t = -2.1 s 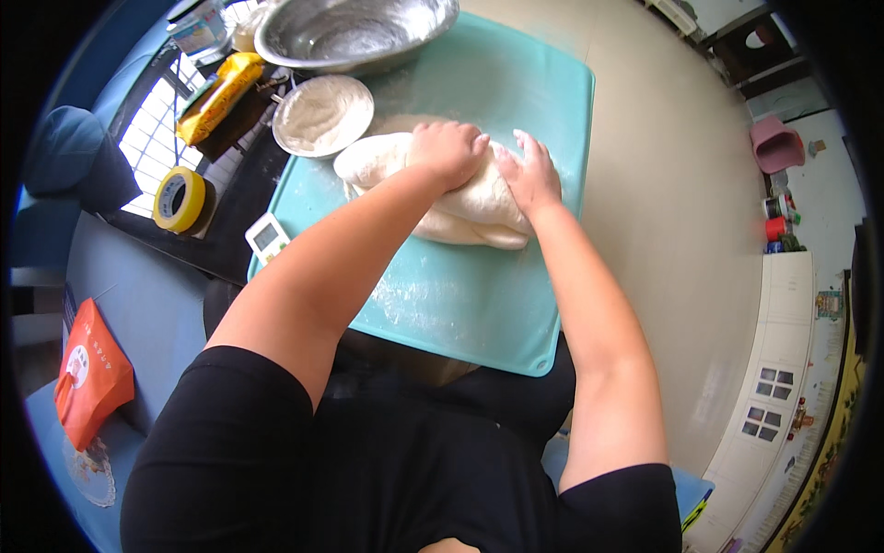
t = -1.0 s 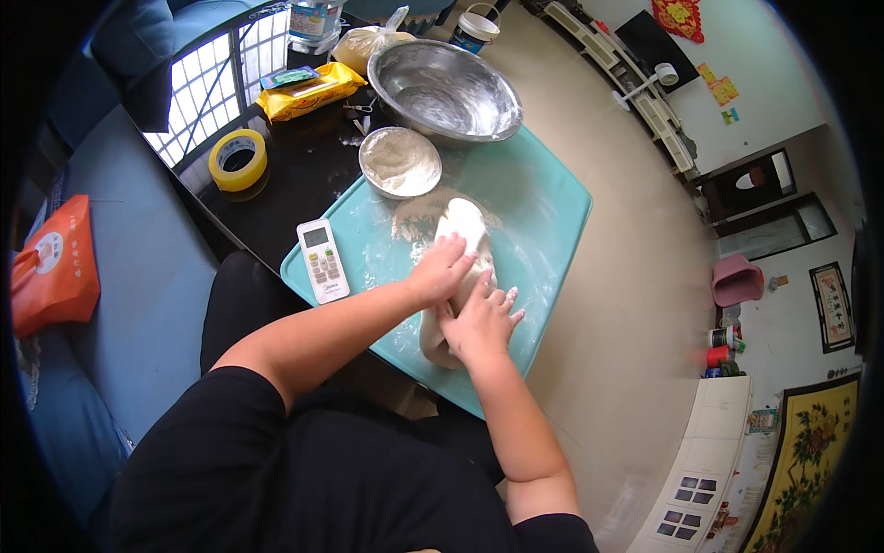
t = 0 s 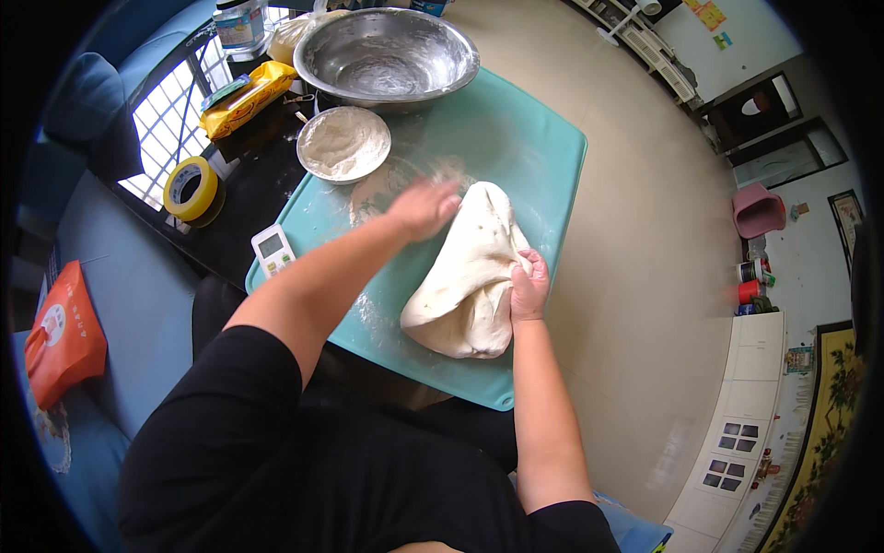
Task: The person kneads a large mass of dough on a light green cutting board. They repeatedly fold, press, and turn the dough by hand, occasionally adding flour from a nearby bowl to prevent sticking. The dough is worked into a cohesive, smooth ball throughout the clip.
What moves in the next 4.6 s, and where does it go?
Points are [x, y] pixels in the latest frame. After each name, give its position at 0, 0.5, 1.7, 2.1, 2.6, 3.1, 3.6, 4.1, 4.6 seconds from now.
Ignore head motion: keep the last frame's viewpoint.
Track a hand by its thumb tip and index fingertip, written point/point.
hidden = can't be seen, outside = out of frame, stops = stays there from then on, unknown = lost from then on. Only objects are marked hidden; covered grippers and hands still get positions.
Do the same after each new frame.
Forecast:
large mass of white dough: [470, 274] [464, 269] [427, 258] [431, 254] [438, 264] [423, 295] [426, 260] [434, 254] [424, 289]
left hand: [455, 201]/[449, 178] [443, 244]/[430, 235] [480, 240]/[469, 249] [395, 207]/[390, 193] [449, 299]/[452, 286] [438, 302]/[453, 248] [418, 237]/[438, 181] [418, 232]/[443, 181] [400, 317]/[435, 257]
right hand: [511, 265]/[517, 252] [496, 257]/[515, 253] [418, 291]/[428, 292] [477, 262]/[476, 265] [474, 178]/[463, 195] [429, 319]/[467, 262] [443, 238]/[473, 194] [458, 229]/[486, 195] [419, 330]/[454, 258]

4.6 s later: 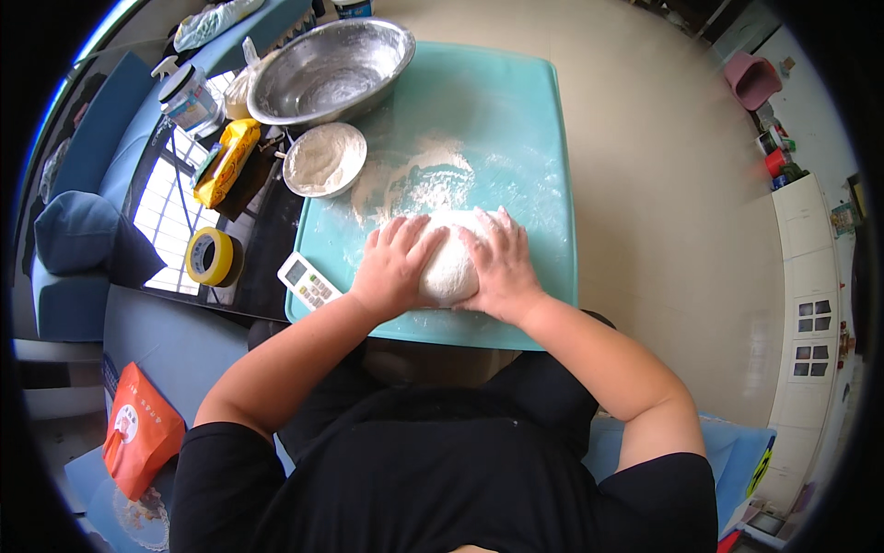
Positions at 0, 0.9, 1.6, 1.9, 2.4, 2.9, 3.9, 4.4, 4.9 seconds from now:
large mass of white dough: [446, 259] [442, 224] [436, 214] [434, 200] [436, 241] [437, 223] [447, 256] [440, 221] [447, 198]
left hand: [434, 293]/[443, 224] [416, 228]/[420, 166] [430, 221]/[429, 167] [420, 178]/[421, 140] [436, 265]/[430, 189] [430, 239]/[432, 183] [440, 253]/[432, 216] [440, 205]/[428, 180] [438, 149]/[424, 150]
right hand: [458, 299]/[462, 218] [461, 230]/[468, 160] [461, 225]/[463, 163] [455, 186]/[460, 139] [449, 255]/[466, 185] [460, 248]/[461, 179] [457, 263]/[470, 219] [467, 218]/[475, 179] [480, 151]/[490, 149]

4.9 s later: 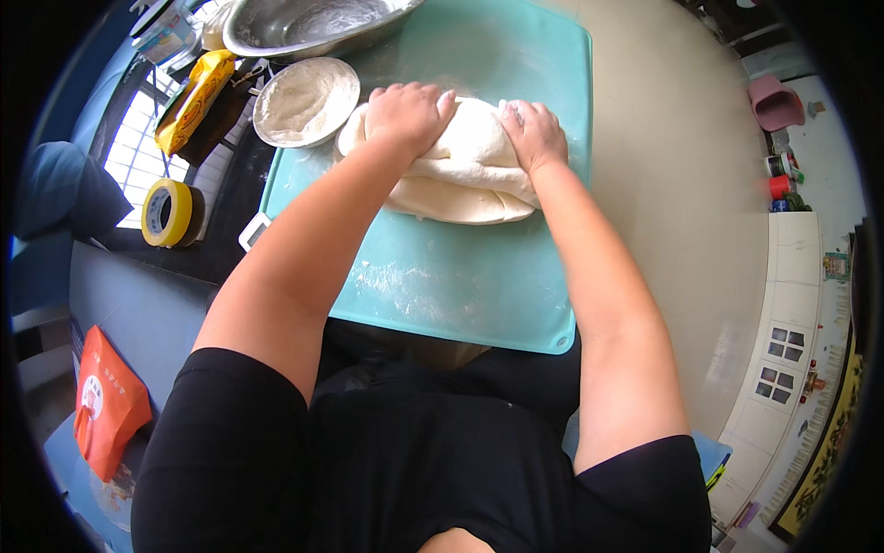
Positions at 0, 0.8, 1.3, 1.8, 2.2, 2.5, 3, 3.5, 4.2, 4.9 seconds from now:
large mass of white dough: [450, 159] [439, 232] [440, 178] [431, 161] [453, 208] [473, 210] [497, 235] [492, 240] [475, 255] [444, 174]
left hand: [451, 102]/[432, 100] [435, 237]/[432, 189] [414, 168]/[411, 148] [420, 188]/[404, 172] [484, 206]/[472, 160] [503, 228]/[506, 192] [428, 135]/[399, 103] [446, 221]/[474, 191] [481, 278]/[501, 232] [452, 127]/[449, 87]
right hand: [499, 112]/[509, 111] [445, 243]/[461, 195] [483, 176]/[500, 130] [483, 195]/[504, 151] [483, 218]/[509, 204] [475, 126]/[515, 104] [550, 197]/[573, 164] [545, 196]/[565, 172] [482, 264]/[516, 191] [468, 137]/[494, 107]

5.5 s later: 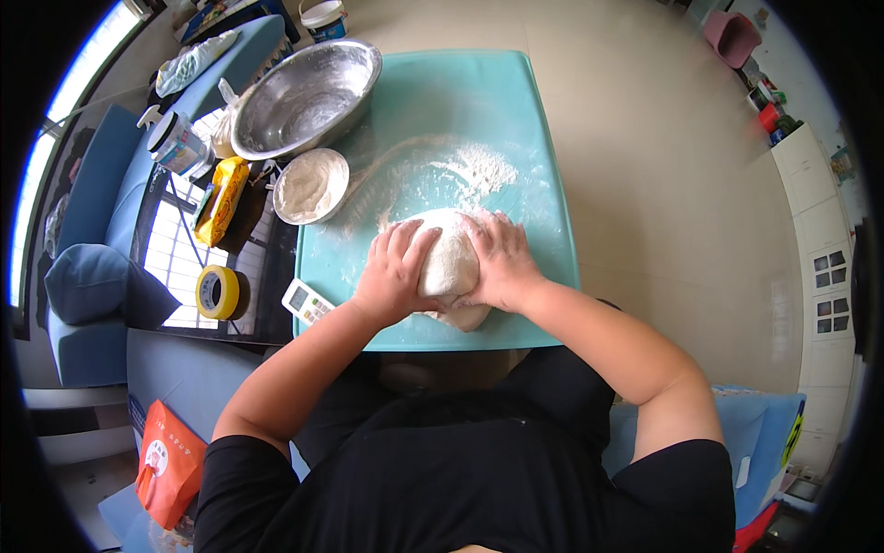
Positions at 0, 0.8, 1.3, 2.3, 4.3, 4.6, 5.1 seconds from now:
large mass of white dough: [446, 265] [441, 221] [441, 271] [436, 250] [435, 274] [436, 273] [439, 226]
left hand: [438, 301]/[436, 226] [418, 199]/[418, 160] [440, 289]/[426, 213] [417, 231]/[417, 195] [467, 328]/[458, 272] [466, 331]/[458, 277] [455, 208]/[447, 171]
right hand: [455, 296]/[464, 212] [456, 193]/[462, 154] [453, 289]/[451, 205] [463, 217]/[464, 183] [428, 184]/[421, 170] [447, 172]/[425, 189] [447, 210]/[460, 165]

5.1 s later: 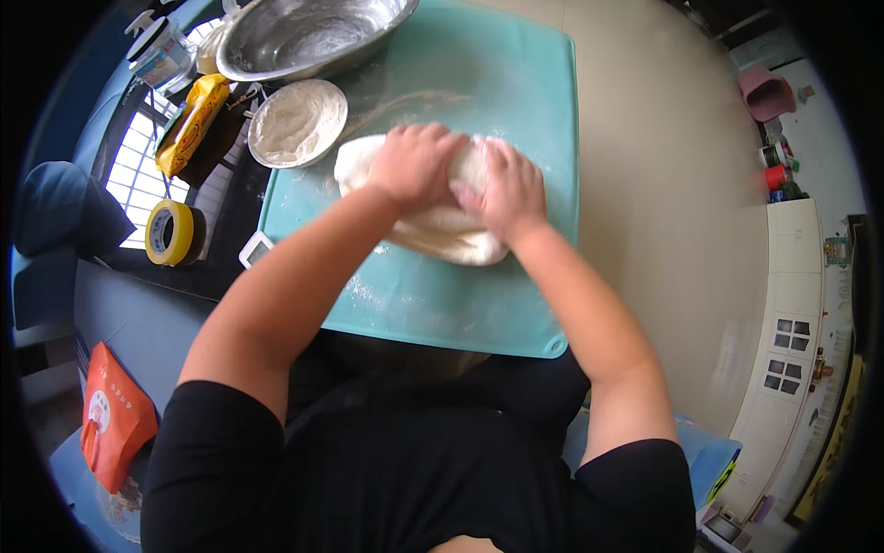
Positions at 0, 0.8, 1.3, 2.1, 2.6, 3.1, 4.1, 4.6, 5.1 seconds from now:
large mass of white dough: [439, 200] [429, 235] [432, 216] [433, 181] [430, 208] [439, 216] [428, 233] [446, 245] [441, 207]
left hand: [462, 185]/[465, 141] [447, 210]/[430, 166] [446, 204]/[435, 161] [409, 231]/[390, 221] [430, 193]/[422, 195] [506, 271]/[501, 222] [387, 117]/[403, 116] [452, 245]/[461, 211] [444, 112]/[440, 110]
right hand: [453, 185]/[481, 138] [465, 209]/[477, 177] [460, 207]/[475, 168] [472, 166]/[509, 160] [453, 220]/[452, 232] [501, 142]/[504, 138] [438, 220]/[438, 198] [458, 221]/[473, 178] [467, 103]/[472, 118]

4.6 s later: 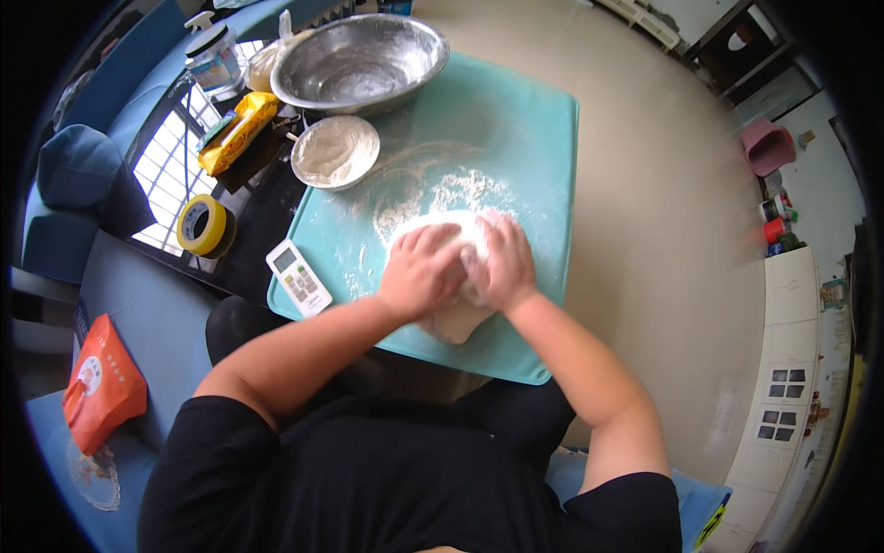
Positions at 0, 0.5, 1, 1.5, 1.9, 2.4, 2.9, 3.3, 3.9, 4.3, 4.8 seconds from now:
large mass of white dough: [450, 272] [449, 244] [451, 262] [448, 267] [447, 234] [455, 244] [440, 268] [446, 225] [440, 264] [439, 255] [448, 222]
left hand: [456, 273]/[466, 244] [459, 161]/[456, 158] [479, 197]/[468, 178] [439, 291]/[462, 221] [450, 209]/[457, 159] [432, 242]/[456, 190] [419, 312]/[441, 253] [435, 208]/[450, 166] [434, 288]/[441, 202] [436, 275]/[455, 222] [451, 189]/[452, 155]
right hand: [463, 253]/[478, 217] [479, 154]/[482, 169] [461, 227]/[489, 186] [463, 294]/[479, 218] [476, 195]/[480, 173] [478, 254]/[486, 199] [449, 305]/[465, 243] [460, 215]/[482, 165] [459, 278]/[493, 208] [459, 286]/[482, 216] [469, 200]/[493, 165]

